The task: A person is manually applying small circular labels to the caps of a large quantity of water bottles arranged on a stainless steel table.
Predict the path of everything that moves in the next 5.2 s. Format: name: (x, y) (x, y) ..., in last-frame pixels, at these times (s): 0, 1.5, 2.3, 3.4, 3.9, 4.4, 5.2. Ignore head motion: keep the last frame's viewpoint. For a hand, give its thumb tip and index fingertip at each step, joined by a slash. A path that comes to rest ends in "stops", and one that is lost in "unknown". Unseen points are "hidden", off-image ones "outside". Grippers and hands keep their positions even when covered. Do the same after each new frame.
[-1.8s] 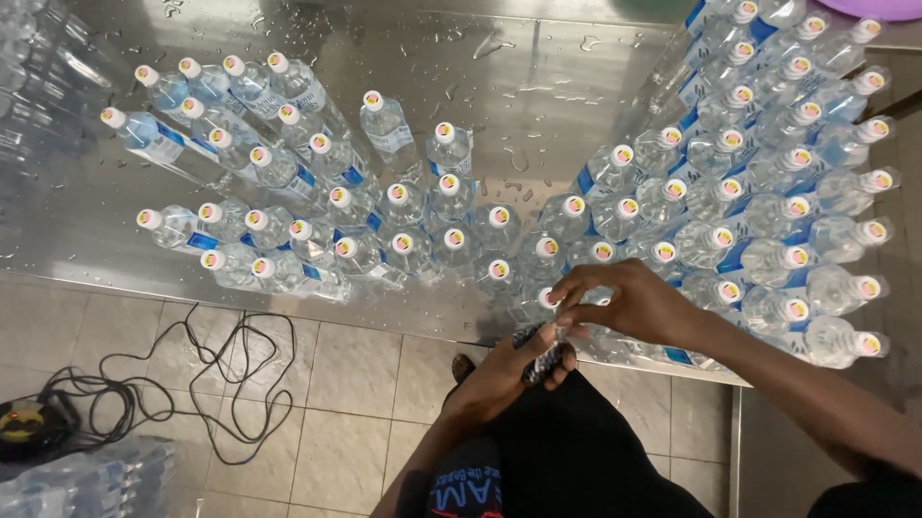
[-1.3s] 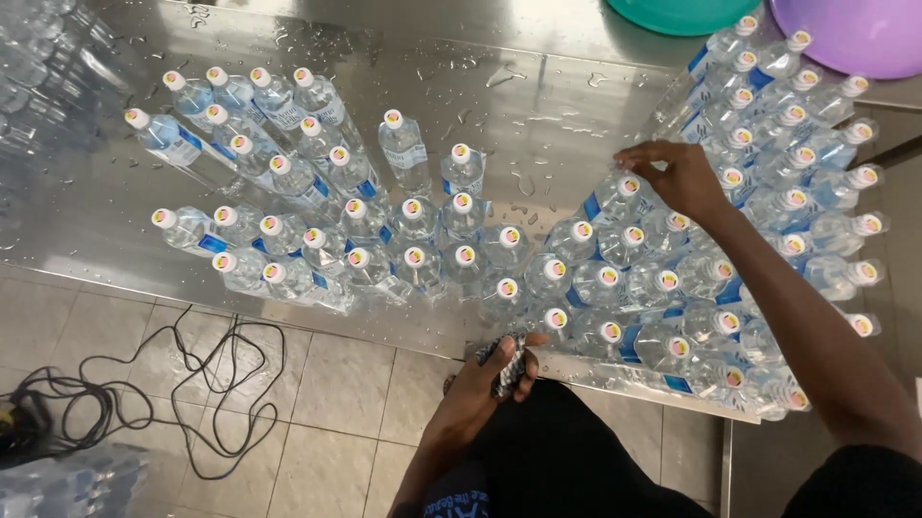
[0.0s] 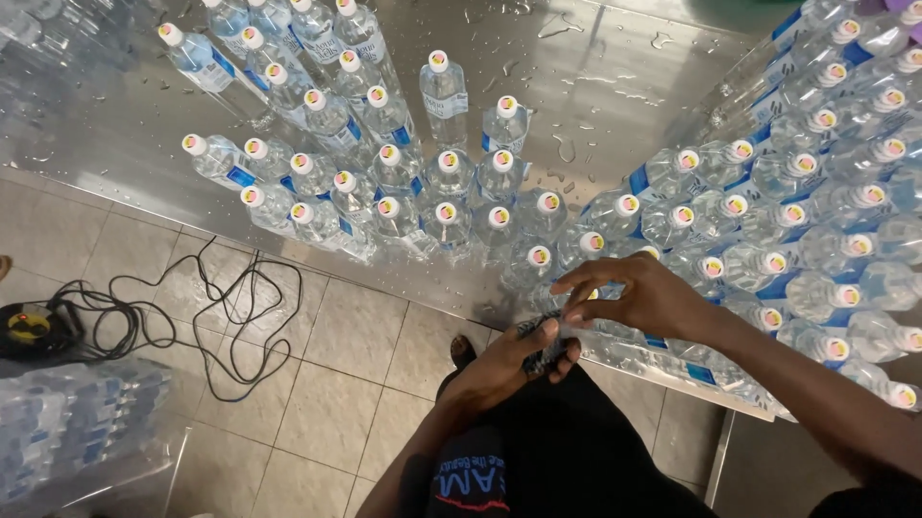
stack of clear printed cap seals: (540, 347) (532, 344) (543, 344) (523, 340) (535, 346) (519, 333) (523, 342)
clear plastic cap seal: (562, 312) (626, 201) stops
clear plastic cap seal: hidden hidden (565, 298) (591, 237) stops
clear plastic cap seal: hidden hidden hidden hidden (555, 320) (575, 277) (585, 290)
left hand: (554, 319)/(586, 324) (538, 320)/(572, 316) (550, 317)/(584, 331) (527, 315)/(565, 313) (542, 324)/(572, 339) (526, 308)/(556, 305) (529, 315)/(558, 312)
right hand: (567, 317)/(553, 290) (636, 218)/(611, 192) (578, 304)/(565, 284) (597, 262)/(587, 223) (569, 331)/(559, 309) (595, 284)/(574, 272) (585, 309)/(582, 277)

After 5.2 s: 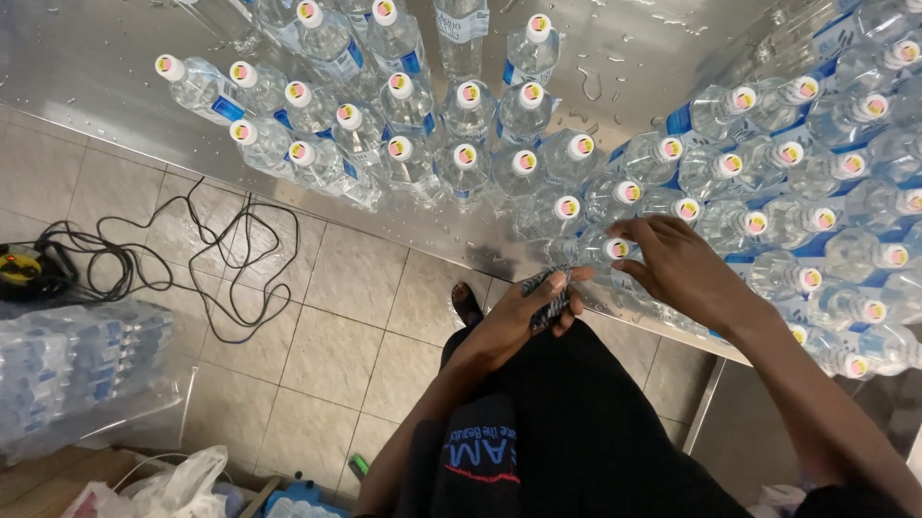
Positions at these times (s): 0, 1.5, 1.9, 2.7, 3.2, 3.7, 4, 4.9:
stack of clear printed cap seals: (547, 302) (502, 308) (503, 313) (500, 311) (501, 312) (523, 317) (514, 309) (529, 310)
clear plastic cap seal: hidden hidden hidden hidden hidden (536, 290) (562, 168) (582, 149)
left hand: (557, 275)/(586, 271) (501, 281)/(537, 273) (507, 289)/(546, 280) (500, 285)/(537, 279) (504, 288)/(545, 278) (535, 296)/(565, 301) (519, 283)/(556, 280) (537, 285)/(570, 278)
right hand: (615, 268)/(614, 234) (574, 205)/(543, 194) (578, 208)/(543, 197) (561, 225)/(541, 192) (570, 240)/(564, 213) (552, 290)/(539, 269) (577, 180)/(564, 162) (586, 170)/(568, 119)

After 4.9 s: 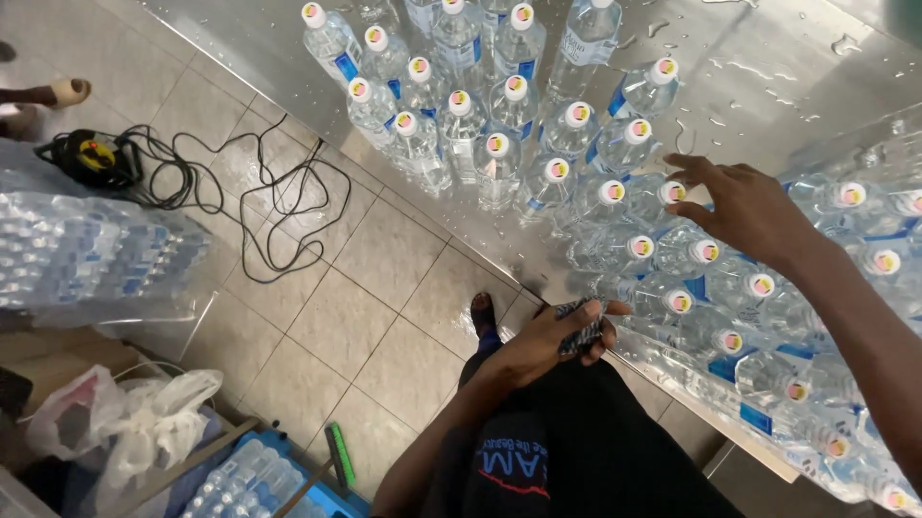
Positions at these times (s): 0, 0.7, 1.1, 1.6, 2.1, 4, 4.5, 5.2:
stack of clear printed cap seals: (579, 328) (576, 309) (455, 241) (404, 205) (424, 195) (456, 205) (464, 207) (449, 197)
clear plastic cap seal: hidden (606, 292) (542, 202) (612, 174) (620, 184) hidden hidden hidden
left hand: (596, 306)/(627, 310) (599, 293)/(609, 326) (467, 214)/(514, 251) (415, 178)/(460, 217) (438, 169)/(482, 204) (463, 168)/(510, 188) (471, 170)/(517, 188) (457, 166)/(506, 188)
right hand: (670, 213)/(667, 159) (610, 315)/(597, 275) (551, 220)/(552, 187) (614, 178)/(608, 160) (609, 204)/(618, 194) unknown

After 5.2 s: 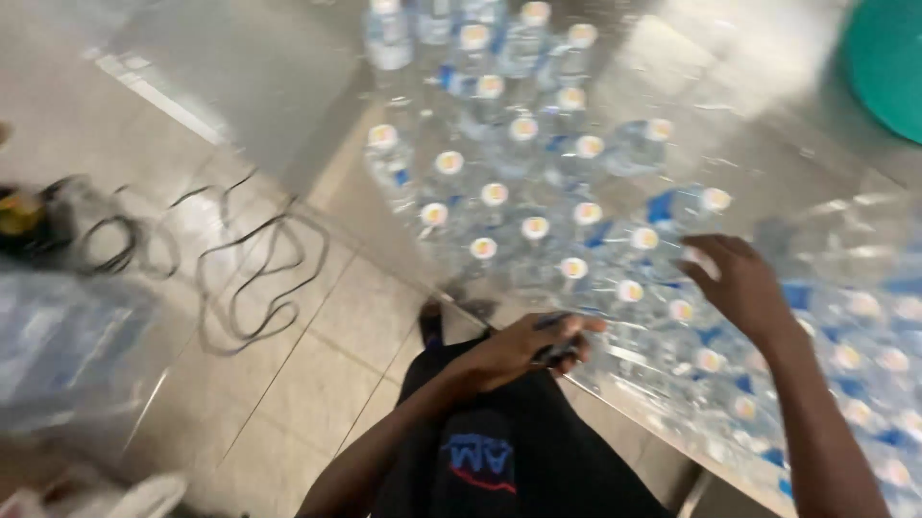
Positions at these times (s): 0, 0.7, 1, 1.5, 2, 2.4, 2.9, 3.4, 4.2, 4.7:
stack of clear printed cap seals: (556, 340) (587, 342) (580, 333) (555, 327) (565, 327) (573, 328) (579, 329) (555, 320) (526, 322) (520, 315)
clear plastic cap seal: hidden (623, 317) (697, 228) (733, 183) stops
clear plastic cap seal: hidden hidden hidden hidden hidden hidden (610, 293) (624, 207) (674, 108) (673, 115)
left hand: (576, 319)/(606, 325) (613, 320)/(635, 337) (598, 310)/(624, 327) (569, 303)/(598, 308) (580, 306)/(610, 311) (591, 307)/(620, 314) (596, 303)/(626, 322) (566, 293)/(599, 301) (532, 297)/(569, 303) (523, 290)/(563, 295)
right hand: (684, 264)/(683, 241) (623, 328)/(622, 282) (701, 235)/(704, 213) (745, 188)/(738, 169) (730, 208)/(744, 159) (721, 199)/(716, 177) (604, 309)/(613, 291) (629, 220)/(618, 197) (676, 106)/(672, 94) (667, 130)/(678, 87)

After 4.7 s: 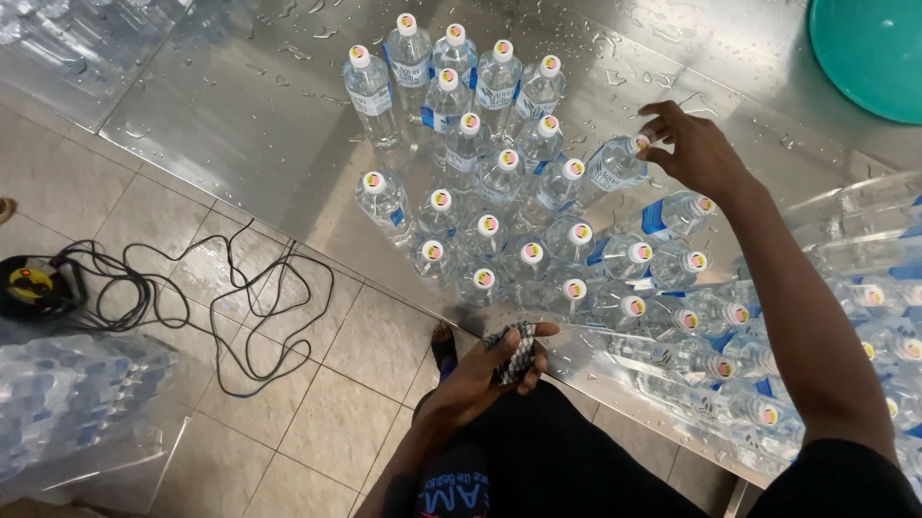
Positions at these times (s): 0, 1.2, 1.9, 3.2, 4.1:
stack of clear printed cap seals: (514, 354) (557, 364) (542, 358) (540, 352) (548, 351)
clear plastic cap seal: hidden (577, 337) (642, 243) (643, 251) (642, 252)
left hand: (515, 331)/(555, 329) (573, 342)/(598, 360) (550, 331)/(582, 335) (548, 329)/(582, 330) (559, 329)/(591, 334)
right hand: (638, 157)/(643, 117) (581, 349)/(572, 320) (654, 244)/(639, 229) (645, 271)/(628, 243) (647, 299)/(645, 281)

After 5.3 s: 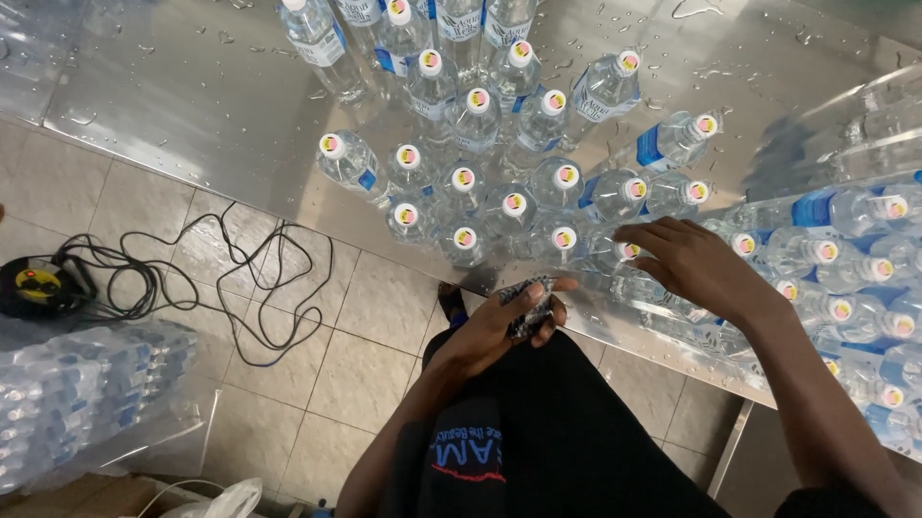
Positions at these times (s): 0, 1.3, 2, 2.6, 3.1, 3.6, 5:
stack of clear printed cap seals: (529, 309) (548, 326) (504, 316) (513, 321) (530, 331) (513, 326) (381, 347)
clear plastic cap seal: hidden (564, 296) (557, 239) (562, 243) (559, 246) (559, 246) hidden
clear plastic cap seal: hidden hidden hidden hidden (540, 301) (556, 218) hidden
left hand: (537, 287)/(575, 283) (563, 294)/(596, 306) (506, 293)/(540, 284) (515, 294)/(550, 286) (533, 302)/(572, 302) (513, 298)/(551, 290) (359, 333)/(399, 301)
right hand: (634, 265)/(616, 239) (565, 310)/(551, 281) (564, 237)/(546, 229) (567, 256)/(554, 215) (545, 315)/(529, 287) (564, 224)/(548, 209) (576, 253)/(566, 216)

